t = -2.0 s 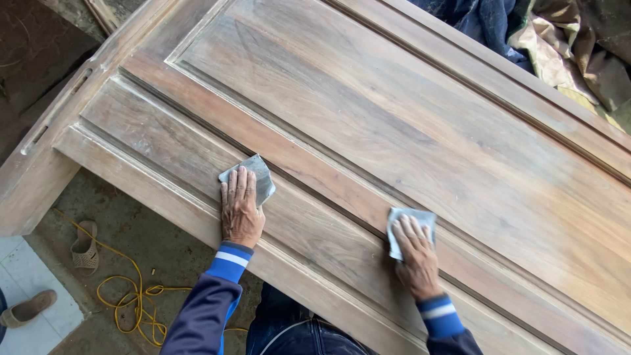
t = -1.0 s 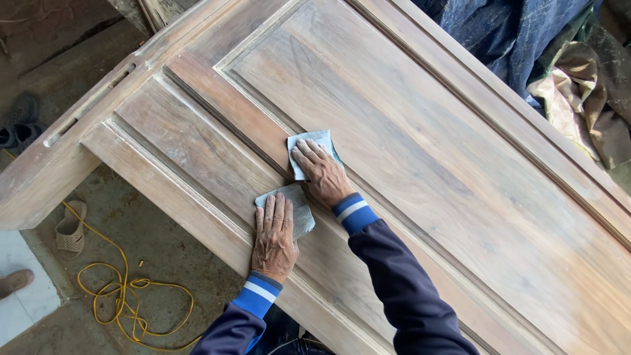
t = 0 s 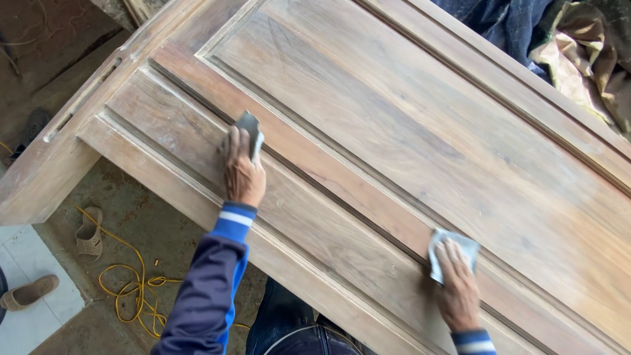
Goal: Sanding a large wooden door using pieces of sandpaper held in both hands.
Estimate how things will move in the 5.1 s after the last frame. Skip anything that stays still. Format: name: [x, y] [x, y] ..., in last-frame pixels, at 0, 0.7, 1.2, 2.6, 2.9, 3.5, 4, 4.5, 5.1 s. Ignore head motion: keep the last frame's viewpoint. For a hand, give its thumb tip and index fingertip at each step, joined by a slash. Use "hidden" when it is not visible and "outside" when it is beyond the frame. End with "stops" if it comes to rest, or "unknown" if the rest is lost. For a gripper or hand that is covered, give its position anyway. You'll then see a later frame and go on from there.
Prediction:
gray folded sandpaper: [246, 135] [278, 145] [357, 199] [318, 172] [318, 170] [314, 175] [305, 172] [299, 168] [300, 173]
light blue folded sandpaper: [454, 254] [518, 313] [519, 316] [504, 296] [426, 239] [408, 235] [462, 283] [559, 354] [497, 320]
left hand: [252, 147]/[242, 127] [299, 162]/[290, 138] [356, 213]/[361, 187] [313, 195]/[322, 165] [312, 196]/[323, 164] [309, 197]/[318, 169] [305, 193]/[311, 171] [300, 189]/[304, 169] [302, 193]/[307, 169]
right hand: [450, 277]/[438, 244] [496, 327]/[506, 297] [496, 328]/[504, 298] [482, 289]/[497, 279] [407, 259]/[419, 222] [389, 254]/[399, 219] [442, 296]/[456, 265] [536, 353]/[556, 338] [477, 326]/[499, 303]

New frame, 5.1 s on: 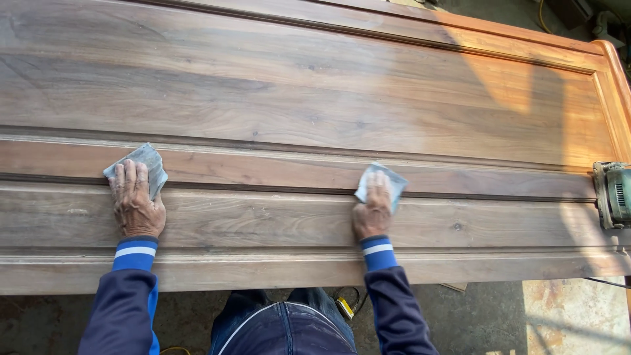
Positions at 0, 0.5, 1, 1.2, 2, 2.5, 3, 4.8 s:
gray folded sandpaper: [138, 171] [136, 171] [129, 169] [290, 171] [347, 205] [196, 219] [201, 217] [3, 310]
light blue folded sandpaper: [381, 186] [425, 192] [338, 175] [441, 190] [401, 179] [335, 168] [336, 215] [292, 221]
left hand: [158, 188]/[142, 163] [156, 188]/[138, 162] [162, 172]/[139, 157] [297, 184]/[288, 159] [347, 215]/[344, 197] [215, 235]/[193, 211] [219, 231]/[191, 209] [36, 306]/outside
right hand: [370, 202]/[375, 173] [400, 198]/[403, 177] [333, 198]/[325, 166] [427, 199]/[432, 182] [392, 199]/[391, 171] [347, 193]/[319, 167] [339, 240]/[320, 219] [297, 246]/[282, 239]

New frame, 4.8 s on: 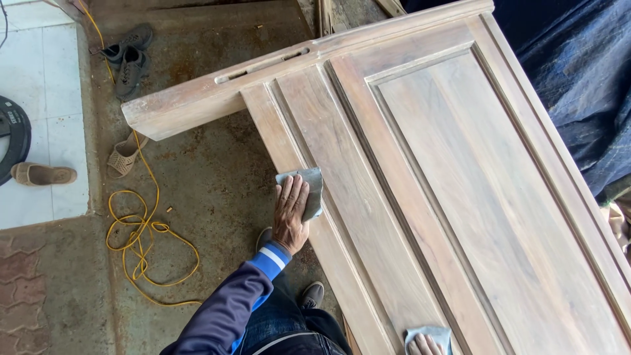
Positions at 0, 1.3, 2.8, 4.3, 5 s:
gray folded sandpaper: [301, 193] [296, 133] [307, 135] [295, 128] [334, 122]
light blue folded sandpaper: [428, 344] [370, 118] [416, 292] [394, 187] [405, 216]
left hand: [306, 209]/[306, 182] [283, 156]/[308, 128] [286, 140]/[318, 132] [277, 135]/[308, 120] [320, 139]/[346, 117]
right hand: outside/[405, 342] [354, 132]/[364, 100] [387, 282]/[418, 270] [380, 196]/[394, 171] [384, 225]/[406, 203]

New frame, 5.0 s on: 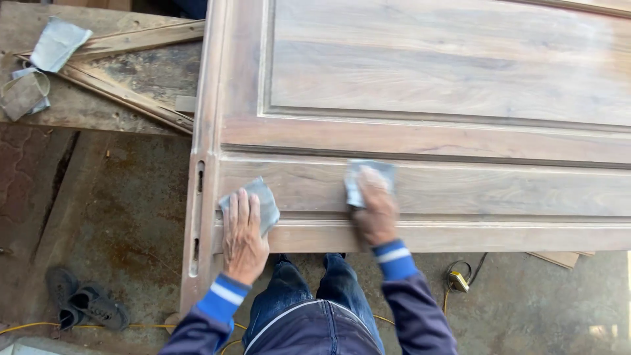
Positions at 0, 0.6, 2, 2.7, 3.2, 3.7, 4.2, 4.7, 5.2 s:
gray folded sandpaper: [250, 206] [252, 166] [371, 176] [288, 240] [269, 268] [294, 255] [350, 252] [210, 274] [182, 276]
light blue folded sandpaper: [370, 182] [498, 215] [502, 219] [350, 190] [275, 217] [349, 229] [466, 230] [277, 252] [333, 259]
left hand: [260, 226]/[252, 194] [266, 182]/[251, 156] [380, 184]/[369, 162] [289, 253]/[282, 230] [272, 282]/[261, 259] [305, 266]/[286, 252] [356, 259]/[342, 247] [216, 285]/[195, 275] [189, 289]/[163, 274]
right hand: [367, 203]/[359, 176] [478, 226]/[483, 205] [486, 226]/[492, 204] [361, 212]/[330, 194] [291, 239]/[256, 231] [362, 248]/[333, 241] [466, 243]/[454, 238] [288, 267]/[255, 265] [345, 273]/[310, 265]

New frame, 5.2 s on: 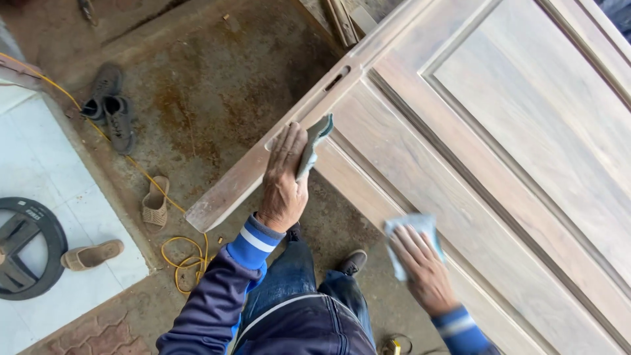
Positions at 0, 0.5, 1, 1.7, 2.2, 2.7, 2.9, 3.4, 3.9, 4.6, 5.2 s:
gray folded sandpaper: [313, 144] [322, 144] [445, 275] [440, 267] [405, 216] [322, 133] [323, 143] [385, 220] [443, 281] [505, 336] [518, 335]
light blue folded sandpaper: [413, 244] [354, 176] [531, 354] outside outside outside outside outside outside outside outside
left hand: [308, 159]/[301, 128] [324, 168]/[323, 138] [417, 269]/[443, 249] [421, 270]/[443, 252] [423, 222]/[398, 194] [343, 147]/[325, 122] [342, 159]/[329, 138] [389, 245]/[406, 225] [432, 291]/[457, 277] [493, 342]/[514, 330] [506, 341]/[520, 328]
right hand: [407, 264]/[392, 232] [342, 208]/[338, 172] [506, 354]/[518, 334] outside/[553, 345] unknown

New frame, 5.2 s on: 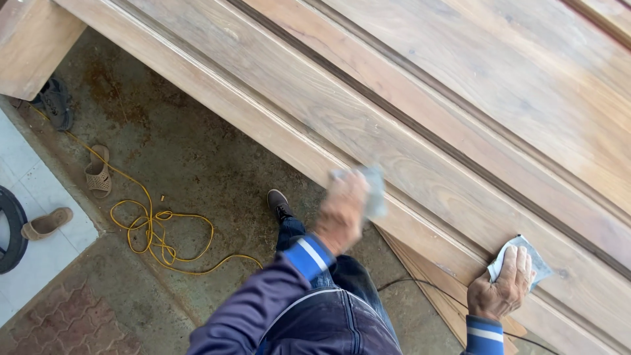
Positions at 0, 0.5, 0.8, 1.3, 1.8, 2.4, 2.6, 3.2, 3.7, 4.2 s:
gray folded sandpaper: [360, 191] [372, 218] [247, 124] [247, 123] [247, 121] [251, 118] [256, 120] stops
light blue folded sandpaper: [520, 261] [491, 283] [405, 231] [394, 218] [383, 207] [342, 181] [392, 221] [376, 214] [354, 207] [334, 192]
left hand: [353, 204]/[357, 181] [361, 221]/[368, 197] [264, 149]/[251, 116] [262, 149]/[250, 113] [263, 149]/[251, 113] [264, 145]/[253, 109] [267, 147]/[258, 111] stops
right hand: [495, 276]/[508, 251] [476, 294]/[477, 269] [399, 252]/[384, 223] [386, 240]/[372, 209] [377, 231]/[364, 200] [331, 204]/[325, 172] [379, 234]/[379, 205] [360, 226]/[368, 196] [345, 217]/[353, 192] [338, 210]/[345, 179]

